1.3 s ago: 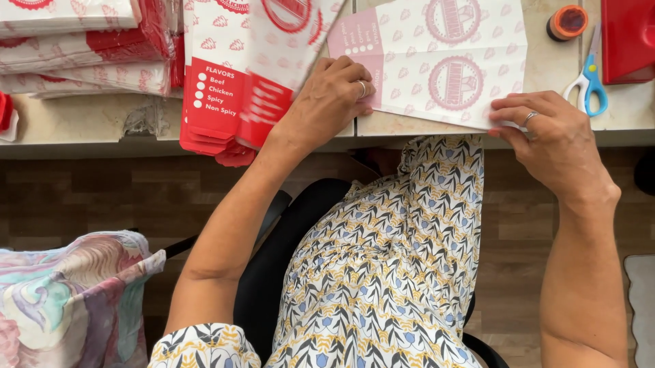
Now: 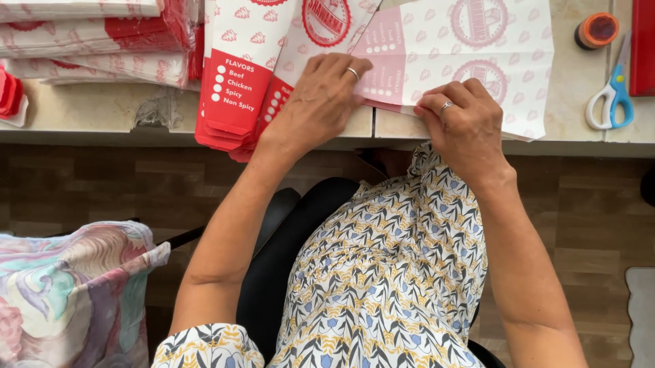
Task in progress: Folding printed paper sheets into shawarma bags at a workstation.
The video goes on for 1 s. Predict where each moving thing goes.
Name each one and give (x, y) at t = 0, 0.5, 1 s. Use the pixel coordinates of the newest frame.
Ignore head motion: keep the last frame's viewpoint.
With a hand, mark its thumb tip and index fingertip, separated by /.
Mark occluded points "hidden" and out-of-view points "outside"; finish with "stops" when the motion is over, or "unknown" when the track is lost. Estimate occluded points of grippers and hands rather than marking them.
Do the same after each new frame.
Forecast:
left hand: (361, 97)/(369, 71) (365, 99)/(365, 94) (362, 98)/(355, 93)

